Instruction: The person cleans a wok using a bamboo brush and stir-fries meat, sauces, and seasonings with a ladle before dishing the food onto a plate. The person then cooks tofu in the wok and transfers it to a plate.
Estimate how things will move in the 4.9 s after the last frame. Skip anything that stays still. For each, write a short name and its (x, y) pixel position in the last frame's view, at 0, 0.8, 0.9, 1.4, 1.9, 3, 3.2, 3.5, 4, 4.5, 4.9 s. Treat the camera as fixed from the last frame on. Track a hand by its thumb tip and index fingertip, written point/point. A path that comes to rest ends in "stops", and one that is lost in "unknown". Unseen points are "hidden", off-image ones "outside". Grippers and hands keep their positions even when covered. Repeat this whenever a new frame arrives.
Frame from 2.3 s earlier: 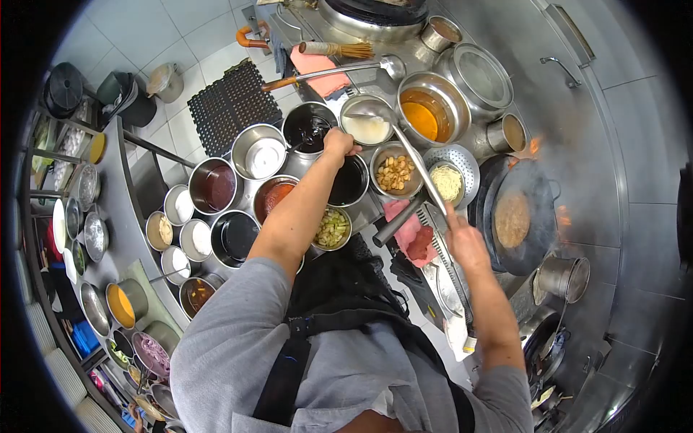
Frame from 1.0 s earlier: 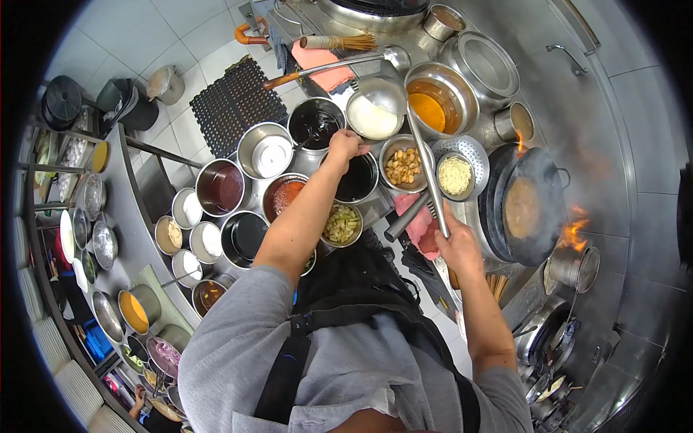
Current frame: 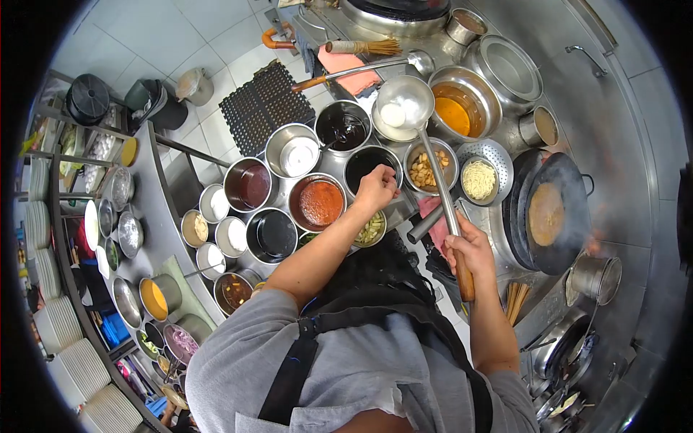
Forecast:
long steel ladle with wooden handle: (435, 168) (564, 272) (562, 275) (560, 269) (564, 297) (557, 316) (556, 314) (551, 299) (595, 217) (545, 119) (552, 149)
black wok with loop handles: (556, 212) (556, 212) (556, 212) (556, 212) (554, 229) (552, 240) (554, 228) (553, 229) (555, 214) stops
dark red cloth: (446, 247) (484, 252) (479, 248) (547, 276) (566, 297) (564, 314) (559, 296) (562, 296) (545, 268) (453, 237) (470, 233)
stir-fried meat in brown sauce: (546, 213) (546, 213) (546, 213) (547, 218) (557, 225) (541, 237) (546, 224) (542, 229) (549, 214) stops
left hand: (392, 181)/(392, 175) (465, 245)/(456, 221) (457, 241)/(448, 224) (522, 247)/(520, 244) (537, 272)/(542, 266) (535, 277)/(539, 272) (535, 265)/(538, 262) (537, 264)/(541, 258) (524, 255)/(514, 256) (434, 249)/(427, 231) (454, 240)/(450, 221)
right hand: (448, 241)/(451, 210) (547, 310)/(552, 293) (544, 308)/(551, 292) (544, 303)/(556, 288) (545, 350)/(559, 332) (514, 362)/(525, 352) (518, 354)/(530, 345) (513, 336)/(528, 330) (570, 254)/(586, 240) (544, 133)/(542, 135) (542, 201)/(553, 179)

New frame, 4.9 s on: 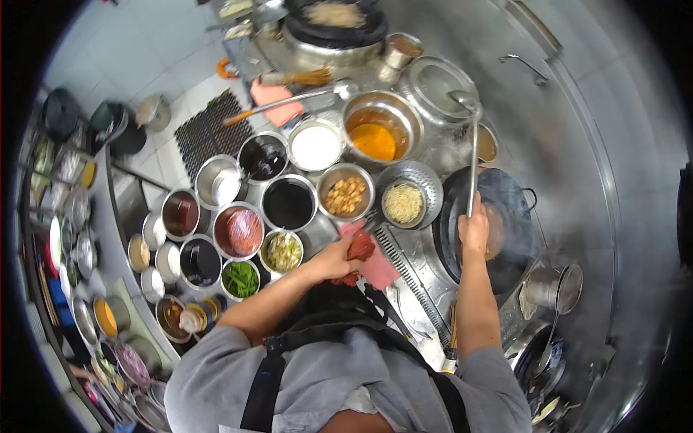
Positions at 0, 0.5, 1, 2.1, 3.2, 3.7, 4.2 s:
long steel ladle with wooden handle: (474, 162) (351, 193) (353, 201) (502, 285) (499, 304) (509, 331) (499, 336)
black wok with loop handles: (493, 229) (493, 229) (493, 229) (498, 240) (497, 257) (494, 264) (489, 283)
dark red cloth: (356, 255) (333, 265) (326, 265) (462, 277) (444, 284) (436, 292) (424, 312)
stir-fried meat in brown sauce: (493, 232) (493, 232) (493, 232) (486, 239) stops
left hand: (361, 264)/(358, 246) (336, 277)/(332, 259) (330, 277)/(324, 258) (472, 266)/(469, 275) (447, 288)/(450, 284) (441, 292)/(445, 288) (442, 301)/(448, 289)
right hand: (466, 217)/(478, 193) (375, 252)/(375, 223) (371, 259)/(374, 231) (484, 321)/(498, 304) (476, 352)/(491, 333) (464, 380)/(479, 370) (457, 382)/(473, 374)

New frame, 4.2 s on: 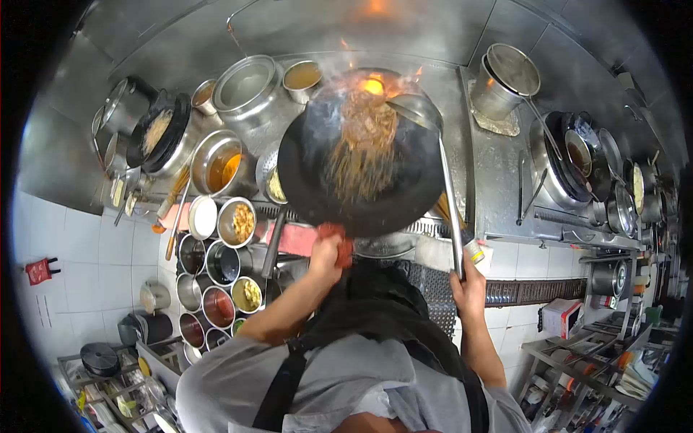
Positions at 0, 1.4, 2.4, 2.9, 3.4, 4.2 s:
long steel ladle with wooden handle: (448, 186) (224, 163) (408, 161) (436, 165) (454, 161) (399, 212)
black wok with loop handles: (363, 162) (290, 138) (344, 133) (345, 141) (322, 141) (255, 196)
dark red cloth: (337, 244) (350, 174) (340, 199) (336, 207) (331, 237) (306, 240)
stir-fried meat in brown sauce: (367, 128) hidden (351, 129) (359, 135) (357, 112) (372, 148)
left hand: (340, 220)/(338, 206) (352, 170)/(351, 166) (345, 195)/(345, 190) (343, 198)/(346, 191) (341, 236)/(329, 214) (310, 235)/(310, 226)
right hand: (455, 271)/(465, 247) (267, 155)/(253, 146) (440, 220)/(441, 198) (447, 261)/(458, 232) (447, 248)/(461, 216) (432, 265)/(417, 251)

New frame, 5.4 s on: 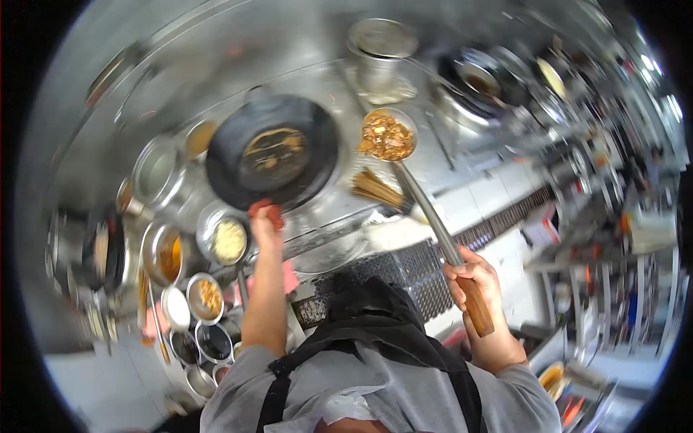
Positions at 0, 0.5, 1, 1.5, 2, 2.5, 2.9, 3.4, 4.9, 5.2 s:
long steel ladle with wooden handle: (424, 206) (538, 375) outside outside outside outside outside (527, 402) (166, 161) (165, 170)
dark red cloth: (267, 213) (393, 287) (447, 297) (423, 293) (433, 298) (417, 288) (415, 286) (392, 283) (267, 283) (267, 283)
stir-fried meat in brown sauce: (386, 136) (543, 292) (523, 422) (507, 424) stops
left hand: (268, 208)/(266, 201) (394, 299)/(395, 284) (448, 303)/(450, 293) (423, 302)/(426, 292) (432, 307)/(436, 294) (416, 296)/(420, 283) (416, 293)/(418, 280) (395, 292)/(394, 280) (223, 264)/(218, 271) (229, 258)/(228, 263)
right hand: (462, 267)/(445, 248) (514, 408)/(518, 386) outside outside outside outside outside (486, 429)/(493, 419) (179, 165)/(182, 162) (167, 166)/(170, 168)

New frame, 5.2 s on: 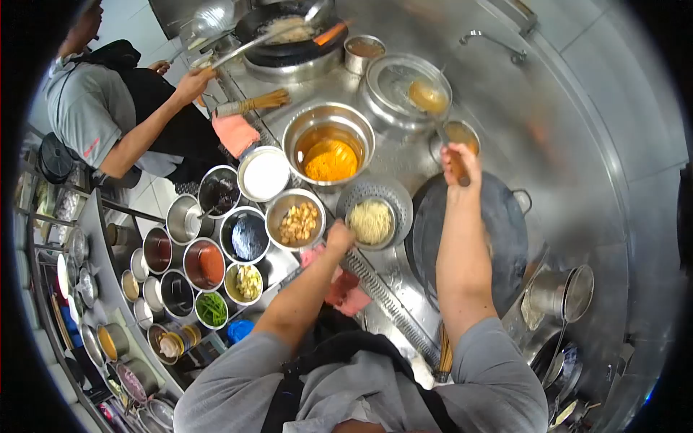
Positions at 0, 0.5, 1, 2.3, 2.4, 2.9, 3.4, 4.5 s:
long steel ladle with wooden handle: (445, 139) (518, 275) (497, 319) (513, 237) (518, 265) (486, 288) (455, 308) (478, 308)
small steel bowl: (370, 222) (373, 217) (396, 195) (298, 340) (303, 360) (260, 424) outside hidden
left hand: (351, 231)/(342, 226) (362, 212)/(354, 206) (375, 203)/(373, 197) (282, 352)/(278, 352) (292, 370)/(289, 367) (269, 426)/(268, 424) outside (442, 350)/(446, 325)
right hand: (451, 142)/(449, 145) (520, 303)/(513, 300) (477, 364)/(489, 347) (513, 257)/(511, 254) (517, 289)/(516, 283) (468, 312)/(474, 303) (440, 305)/(440, 300) (435, 386)/(456, 374)

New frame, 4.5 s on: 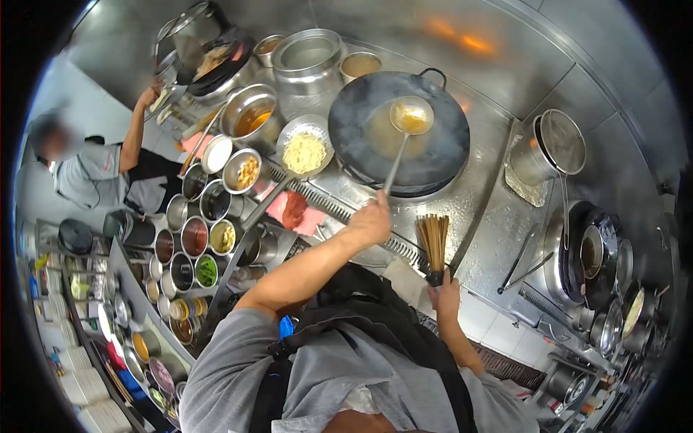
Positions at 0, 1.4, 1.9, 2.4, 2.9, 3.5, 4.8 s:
long steel ladle with wooden handle: (396, 162) (326, 147) (342, 155) (354, 161) (382, 139) (446, 230) (449, 225)
dark red cloth: (293, 210) (293, 210) (293, 210) (293, 210) (293, 210) (293, 210) (313, 172)
bamboo wok brush: (434, 249) (422, 134) (428, 110) (410, 129) (487, 159) (473, 183) (471, 144)
left hand: (383, 220)/(376, 194) (276, 168)/(283, 174) (305, 182)/(317, 192) (319, 169)/(337, 179) (344, 186)/(350, 167) (418, 264)/(424, 242) (315, 156)/(322, 161)
right hand: (430, 289)/(449, 268) (448, 154)/(449, 140) (444, 143)/(453, 127) (436, 147)/(431, 133) (504, 206)/(514, 189) (486, 240)/(500, 218) (484, 169)/(486, 151)

